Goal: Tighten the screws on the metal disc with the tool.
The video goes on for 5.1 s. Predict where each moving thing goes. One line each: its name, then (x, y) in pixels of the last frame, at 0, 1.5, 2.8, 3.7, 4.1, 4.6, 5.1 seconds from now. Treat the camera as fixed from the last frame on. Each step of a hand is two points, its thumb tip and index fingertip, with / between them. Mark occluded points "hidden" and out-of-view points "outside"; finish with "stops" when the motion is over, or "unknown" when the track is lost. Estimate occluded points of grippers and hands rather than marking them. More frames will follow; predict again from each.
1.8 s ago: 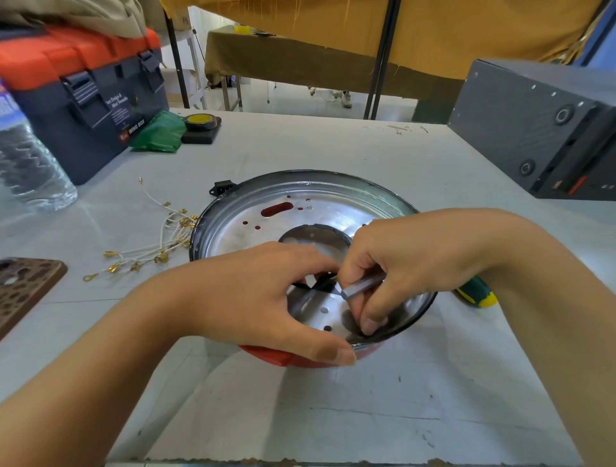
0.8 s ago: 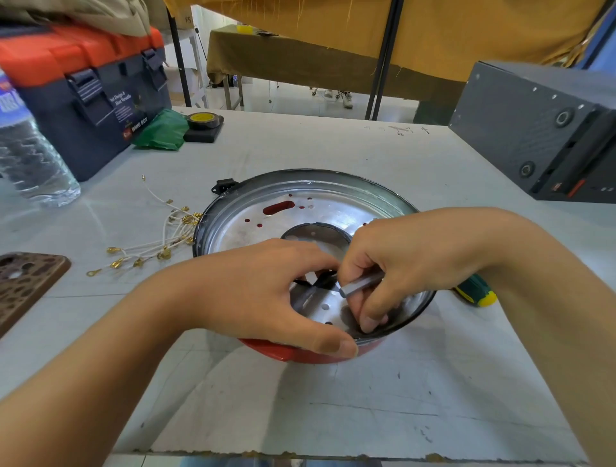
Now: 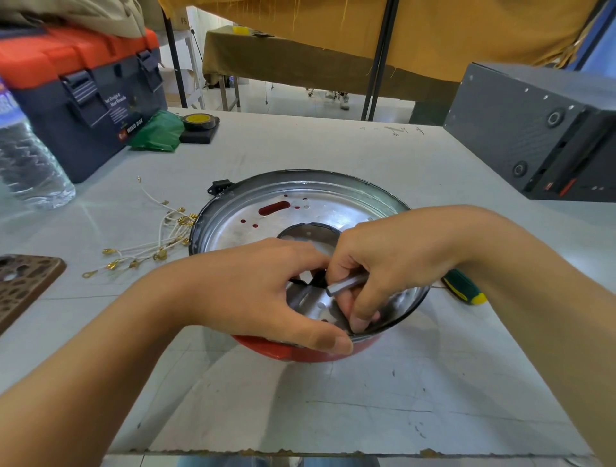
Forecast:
gray precision screwdriver: (346, 283) (350, 256) (377, 261) (371, 261) (375, 270) (372, 269) (371, 268)
left hand: (358, 344)/(358, 295) (357, 341)/(364, 285) (370, 342)/(373, 285) (369, 342)/(370, 286) (371, 344)/(376, 280) (370, 346)/(362, 290) (373, 351)/(378, 294)
right hand: (344, 328)/(355, 321) (334, 286)/(342, 294) (340, 264)/(360, 277) (350, 292)/(362, 271) (353, 291)/(366, 282) (340, 277)/(373, 277) (334, 289)/(359, 281)

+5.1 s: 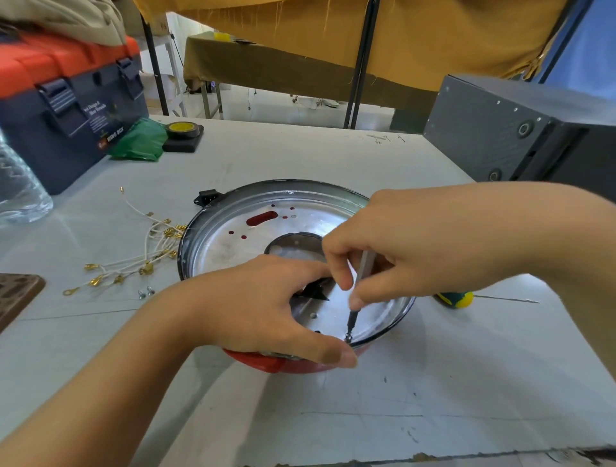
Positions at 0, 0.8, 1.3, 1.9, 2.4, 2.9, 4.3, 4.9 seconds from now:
gray precision screwdriver: (362, 279) (358, 294) (359, 297) (358, 302) (362, 288) (358, 302) (360, 292) (360, 297)
left hand: (367, 361)/(369, 305) (367, 366)/(373, 308) (365, 360)/(360, 300) (370, 365)/(383, 303) (370, 365)/(376, 301) (370, 364)/(374, 306) (371, 359)/(376, 300) (370, 361)/(375, 305)
right hand: (327, 301)/(351, 292) (328, 289)/(327, 285) (312, 280)/(375, 282) (331, 294)/(339, 284) (334, 299)/(332, 293) (338, 288)/(344, 279) (341, 311)/(354, 305) (328, 310)/(365, 300)

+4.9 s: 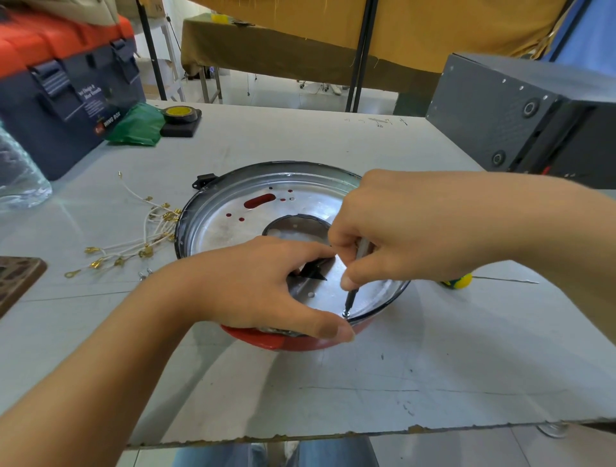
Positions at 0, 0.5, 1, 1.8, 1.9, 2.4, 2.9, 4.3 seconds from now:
gray precision screwdriver: (356, 274) (357, 267) (350, 280) (346, 260) (350, 245) (406, 182) (397, 200) (401, 204)
left hand: (364, 335)/(371, 282) (364, 332)/(369, 276) (360, 331)/(357, 283) (360, 330)/(372, 270) (358, 331)/(365, 262) (339, 340)/(341, 261) (200, 219)/(206, 220) (191, 209)/(203, 210)
right hand: (324, 287)/(361, 278) (338, 284)/(348, 284) (327, 272)/(330, 266) (320, 253)/(336, 270) (324, 228)/(332, 253) (368, 197)/(361, 198) (387, 211)/(381, 177) (403, 216)/(415, 219)

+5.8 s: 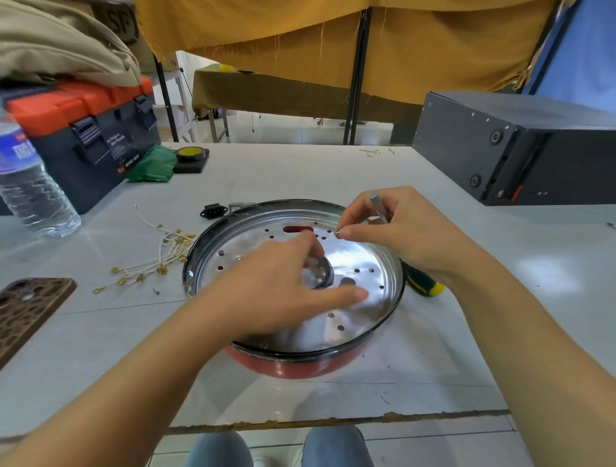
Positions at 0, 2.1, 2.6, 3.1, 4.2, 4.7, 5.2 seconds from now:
gray precision screwdriver: (379, 207) (334, 299) (335, 302) (324, 308) stops
red cooker base with metal disc: (295, 279) hidden hidden (315, 288) hidden hidden (315, 288)
small silver screw: (336, 232) (329, 354) (332, 357) (329, 359) hidden hidden hidden
right hand: (331, 228)/(335, 230) (324, 351)/(320, 354) (327, 353)/(323, 354) (322, 356)/(324, 359) (323, 357)/(326, 352) (326, 350)/(327, 352) (321, 353)/(326, 353)

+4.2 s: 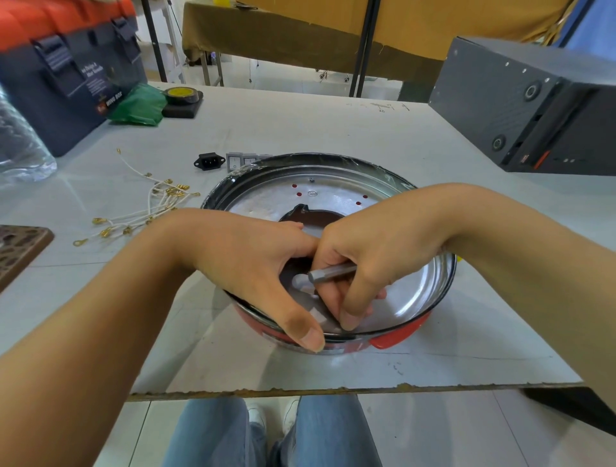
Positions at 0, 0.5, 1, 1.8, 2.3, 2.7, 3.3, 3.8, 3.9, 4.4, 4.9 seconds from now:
gray precision screwdriver: (333, 272) (340, 269) (335, 269) (346, 269) (348, 266) (350, 266) (351, 266) (345, 266) (344, 268) (349, 272) (351, 275)
right hand: (336, 325)/(340, 320) (340, 318)/(341, 320) (334, 320)/(341, 322) (340, 318)/(342, 318) (342, 316)/(344, 318) (340, 316)/(348, 321) (339, 315)/(347, 319) (337, 312)/(347, 318) (333, 311)/(343, 317) (332, 310)/(335, 317) (328, 316)/(339, 325)

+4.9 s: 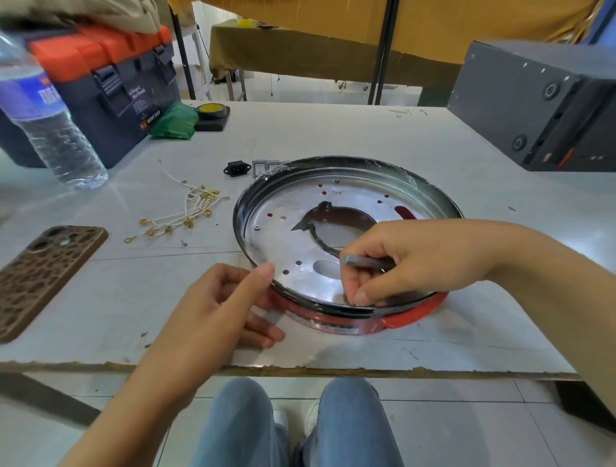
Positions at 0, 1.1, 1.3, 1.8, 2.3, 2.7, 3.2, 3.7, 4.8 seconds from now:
gray precision screwdriver: (367, 262) (334, 245) (334, 246) (326, 250) (319, 250) (320, 253) (324, 245) (322, 247) (319, 254)
red cooker base with metal disc: (348, 239) (362, 229) (361, 230) (363, 232) (363, 231) (364, 232) (361, 232) (361, 233) (369, 236)
left hand: (272, 267)/(265, 279) (320, 289)/(301, 278) (319, 274)/(335, 288) (323, 272)/(340, 294) (305, 273)/(333, 296) (307, 282)/(306, 311) (320, 286)/(300, 314) (300, 277)/(304, 316) (304, 277)/(308, 321)
right hand: (346, 300)/(356, 305) (318, 278)/(325, 280) (320, 279)/(327, 282) (313, 281)/(321, 284) (308, 278)/(322, 283) (308, 277)/(325, 283) (308, 274)/(318, 280) (306, 274)/(315, 281) (303, 281)/(317, 284)

